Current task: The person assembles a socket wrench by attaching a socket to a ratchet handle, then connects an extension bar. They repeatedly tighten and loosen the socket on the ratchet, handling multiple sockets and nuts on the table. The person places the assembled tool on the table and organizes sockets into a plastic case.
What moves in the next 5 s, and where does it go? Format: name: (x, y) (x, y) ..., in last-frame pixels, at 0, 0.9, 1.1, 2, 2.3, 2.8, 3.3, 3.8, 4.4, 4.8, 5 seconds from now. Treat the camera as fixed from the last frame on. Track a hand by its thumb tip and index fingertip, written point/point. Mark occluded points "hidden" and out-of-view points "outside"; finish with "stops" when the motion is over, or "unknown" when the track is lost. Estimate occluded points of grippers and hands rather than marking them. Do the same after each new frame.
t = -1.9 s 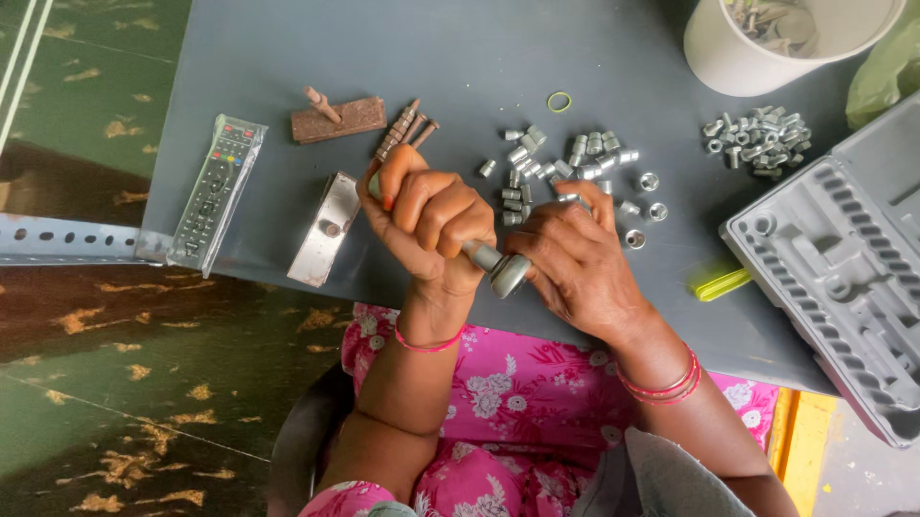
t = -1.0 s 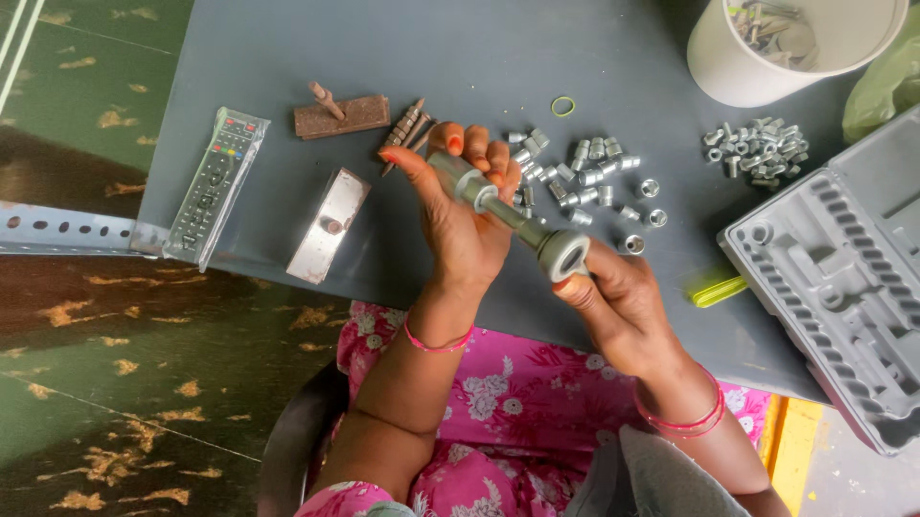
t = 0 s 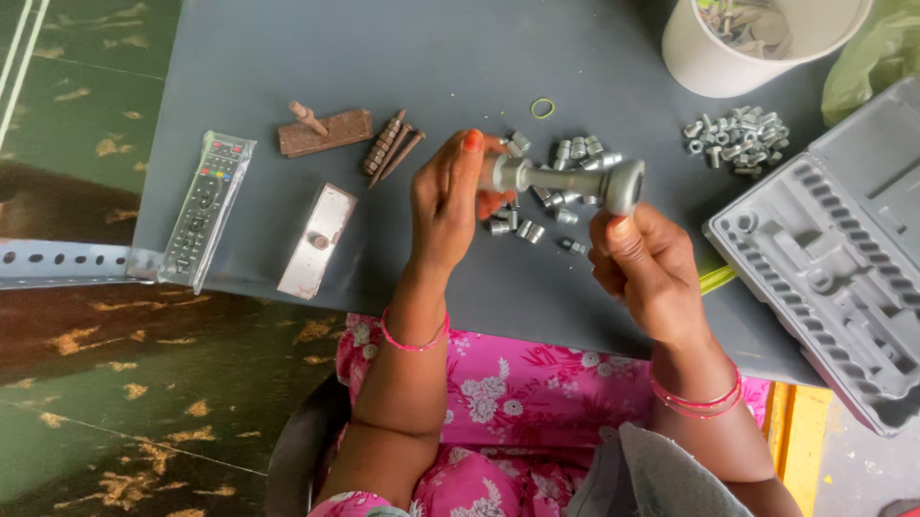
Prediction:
silver ratchet handle: (621, 204) (637, 179) (638, 179) (483, 282) (505, 293) (544, 248) (518, 287) (471, 292) (632, 234) (533, 274) (480, 290)
steel extension bar: (561, 180) (552, 188) (563, 178) (433, 248) (440, 240) (490, 197) (462, 238) (422, 218) (519, 286) (487, 336) (429, 296)
large deep silver socket: (496, 174) (493, 211) (510, 194) (387, 213) (355, 256) (419, 197) (374, 273) (346, 225) (437, 289) (388, 317) (333, 279)
left hand: (468, 140)/(505, 154) (530, 208)/(510, 186) (545, 186)/(522, 158) (332, 151)/(346, 206) (260, 232)/(342, 267) (374, 164)/(412, 174) (294, 258)/(376, 287) (302, 189)/(330, 225) (392, 261)/(436, 308) (322, 263)/(368, 327) (269, 242)/(316, 302)
right hand: (617, 224)/(602, 256) (647, 210)/(627, 183) (644, 203)/(611, 198) (468, 302)/(477, 308) (508, 240)/(507, 292) (557, 218)/(543, 266) (519, 229)/(523, 283) (482, 276)/(471, 248) (670, 207)/(637, 213) (534, 241)/(534, 181) (496, 261)/(480, 274)

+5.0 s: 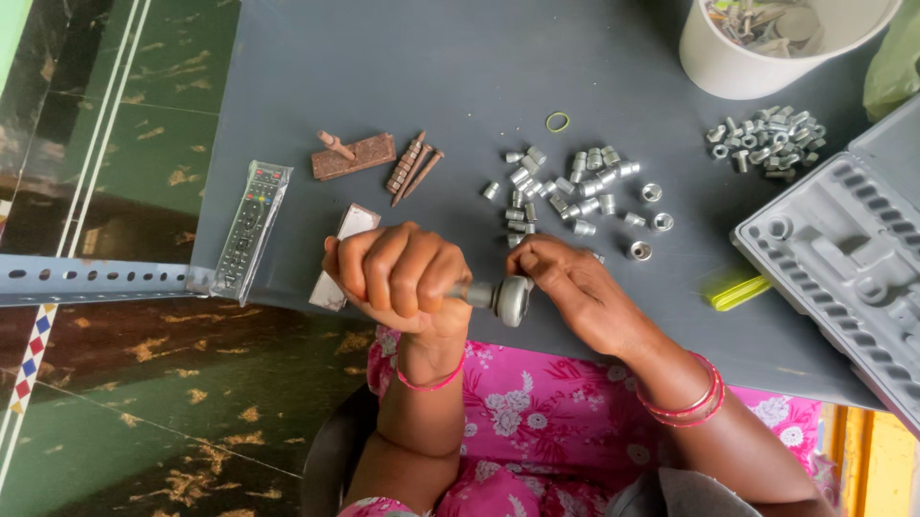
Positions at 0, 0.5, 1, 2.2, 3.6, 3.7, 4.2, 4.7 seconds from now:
silver ratchet handle: (520, 290) (525, 272) (569, 239) (598, 282) outside outside (507, 429) (530, 397)
steel extension bar: (469, 293) (450, 232) (530, 290) (483, 246) (432, 459) (447, 487) outside outside
large deep silver socket: (381, 276) (359, 282) (427, 282) (404, 302) (294, 504) outside outside outside
left hand: (326, 241)/(366, 297) (304, 276)/(372, 292) (376, 248)/(424, 297) (357, 301)/(417, 311) outside/(307, 494) outside/(318, 514) outside outside
right hand: (535, 261)/(520, 274) (543, 269)/(511, 310) (590, 233)/(557, 226) (597, 242)/(575, 302) outside outside (521, 461)/(493, 440) (545, 414)/(550, 437)

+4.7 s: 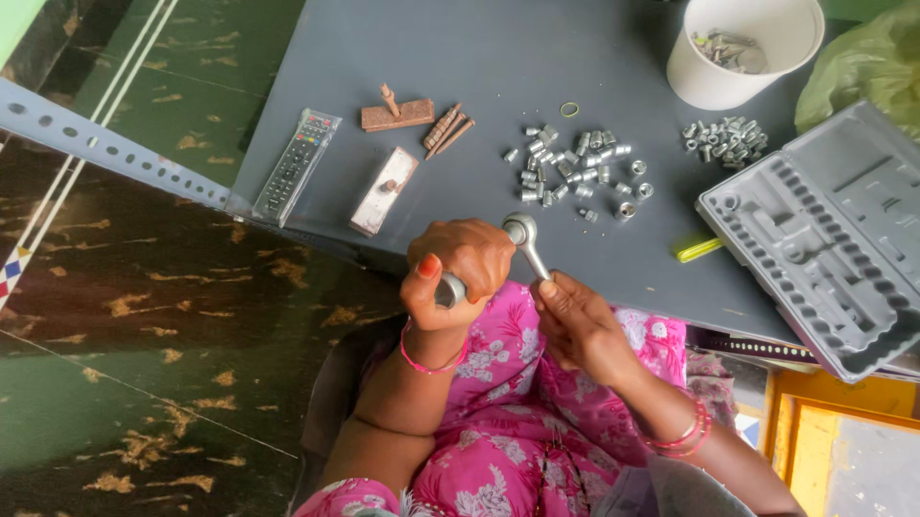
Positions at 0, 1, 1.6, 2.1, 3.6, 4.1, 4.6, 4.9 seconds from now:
silver ratchet handle: (540, 270) (560, 272) (641, 249) (644, 253) (673, 275) (661, 273) (702, 259) (712, 279)
steel extension bar: (507, 238) (495, 214) (550, 279) (575, 294) (637, 351) (606, 326) (622, 307) (608, 295)
large deep silver socket: (454, 286) (440, 224) (502, 259) (514, 253) (628, 364) (573, 308) (575, 284) (546, 267)
left hand: (431, 261)/(468, 296) (410, 191)/(447, 235) (490, 217)/(502, 270) (499, 214)/(511, 264) (639, 329)/(620, 366) (557, 255)/(574, 305) (613, 273)/(604, 297) (564, 227)/(554, 262)
right hand: (552, 280)/(553, 307) (590, 244)/(529, 242) (752, 224)/(677, 258) (726, 193)/(679, 234) (756, 206)/(705, 257) (744, 213)/(692, 259) (796, 222)/(725, 260) (803, 270)/(722, 278)

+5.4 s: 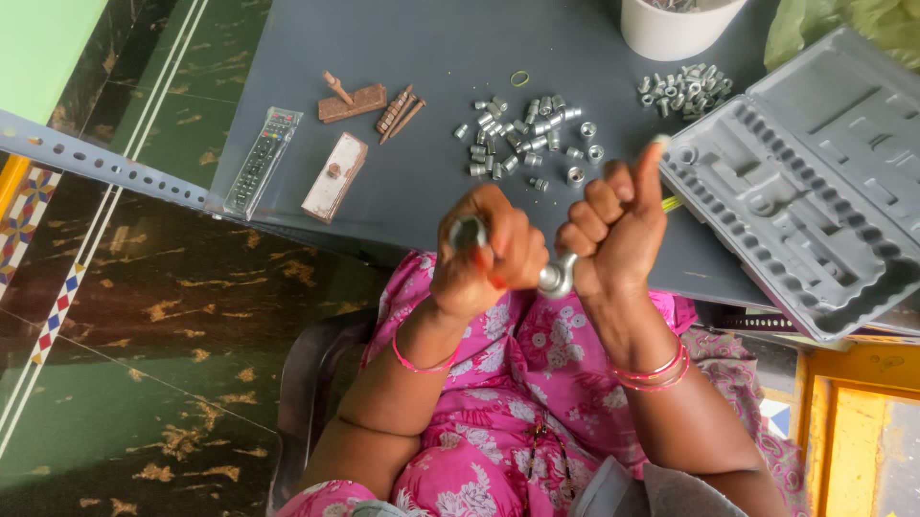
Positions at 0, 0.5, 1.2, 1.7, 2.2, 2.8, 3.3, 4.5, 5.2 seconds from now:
silver ratchet handle: (601, 218) (577, 232) (686, 211) (700, 233) (699, 222) (570, 241) (602, 209) (537, 246) (594, 227)
steel extension bar: (538, 270) (550, 249) (566, 221) (566, 220) (564, 233) (518, 296) (536, 250) hidden (523, 278)
large deep silver socket: (471, 237) (505, 295) (521, 162) (520, 160) (514, 173) (456, 268) (496, 218) (474, 274) (466, 259)
left hand: (480, 237)/(491, 244) (570, 324)/(552, 328) (570, 250)/(588, 220) (572, 241)/(591, 232) (542, 254)/(577, 208) (390, 260)/(463, 310) (488, 176)/(495, 228) (460, 283)/(471, 317) (449, 201)/(468, 253)
right hand: (667, 147)/(627, 202) (606, 166)/(589, 221) (800, 170)/(714, 218) (810, 217)/(720, 244) (821, 193)/(726, 233) (609, 155)/(595, 213) (664, 149)/(630, 200) (540, 173)/(536, 211) (643, 168)/(621, 215)

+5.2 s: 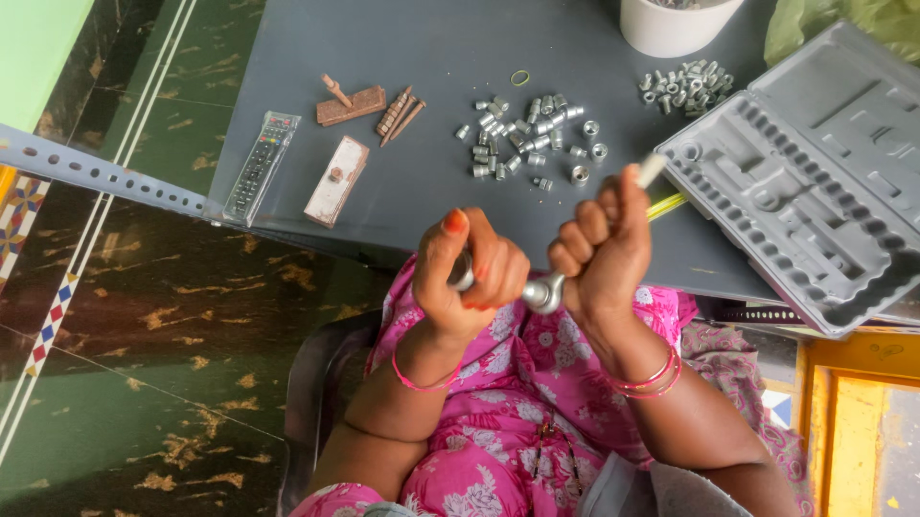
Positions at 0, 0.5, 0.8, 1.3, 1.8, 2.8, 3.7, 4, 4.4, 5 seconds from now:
silver ratchet handle: (592, 237) (583, 240) (629, 242) (545, 263) (652, 239) (606, 221) (604, 290) (617, 221) (618, 271) (605, 219)
steel extension bar: (523, 290) (525, 276) (526, 268) (533, 274) (542, 281) (556, 257) (536, 232) (563, 277) (536, 237) (552, 279)
large deep silver socket: (467, 273) (517, 355) (474, 245) (488, 306) (464, 266) (515, 226) (473, 220) (474, 278) (475, 216) (434, 297)
left hand: (450, 215)/(469, 266) (536, 401)/(526, 389) (457, 194)/(477, 233) (469, 319)/(480, 348) (441, 208)/(469, 286) (518, 149)/(517, 206) (445, 142)/(464, 188) (455, 199)/(465, 248) (446, 147)/(468, 185) (427, 228)/(444, 285)
right hand: (639, 178)/(618, 225) (592, 164)/(588, 216) (677, 207)/(640, 240) (548, 182)/(552, 223) (704, 193)/(661, 228) (653, 139)/(638, 185) (597, 331)/(593, 296) (667, 130)/(645, 186) (627, 268)/(616, 266) (641, 136)/(627, 187)

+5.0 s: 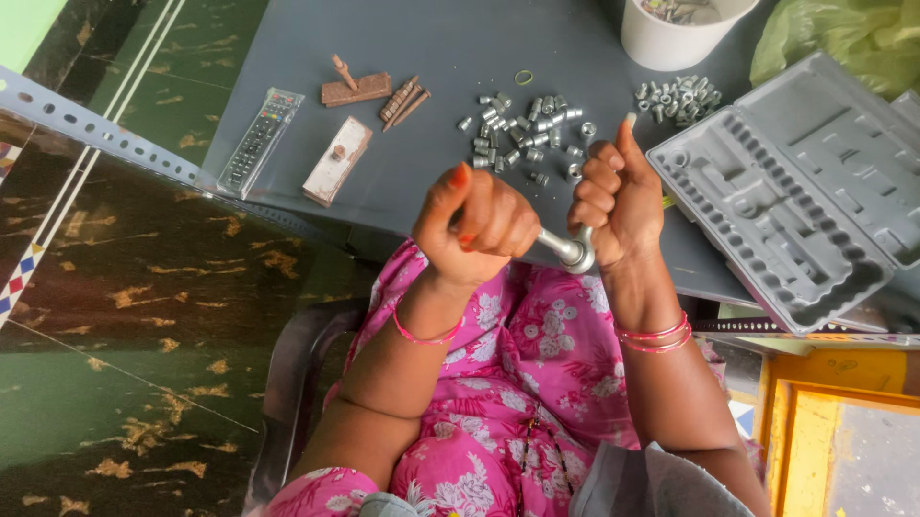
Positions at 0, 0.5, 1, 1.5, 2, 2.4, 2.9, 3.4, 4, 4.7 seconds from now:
silver ratchet handle: (601, 198) (621, 189) (632, 175) (624, 180) (636, 179) (579, 209) (602, 209) (591, 209) (657, 183) (642, 175)
steel extension bar: (555, 243) (552, 238) (559, 218) (551, 220) (557, 211) (531, 262) (526, 245) (514, 256) (474, 187) (508, 171)
large deep silver socket: (474, 208) (455, 147) (440, 146) (436, 149) stops
left hand: (453, 169)/(459, 234) (442, 117)/(450, 120) (424, 122)/(443, 125) (460, 154)/(449, 134) (483, 144)/(475, 104) (517, 236)/(546, 290) (486, 175)/(508, 225) (448, 178)/(484, 228) (449, 158)/(454, 166) (508, 184)/(509, 160)
right hand: (638, 123)/(623, 168) (662, 114)/(646, 162) (679, 104)/(662, 155) (664, 117)/(651, 164) (689, 112)/(668, 161) (603, 148)/(598, 189) (653, 146)/(628, 194) (640, 142)/(612, 188) (704, 107)/(685, 158) (674, 114)/(661, 165)

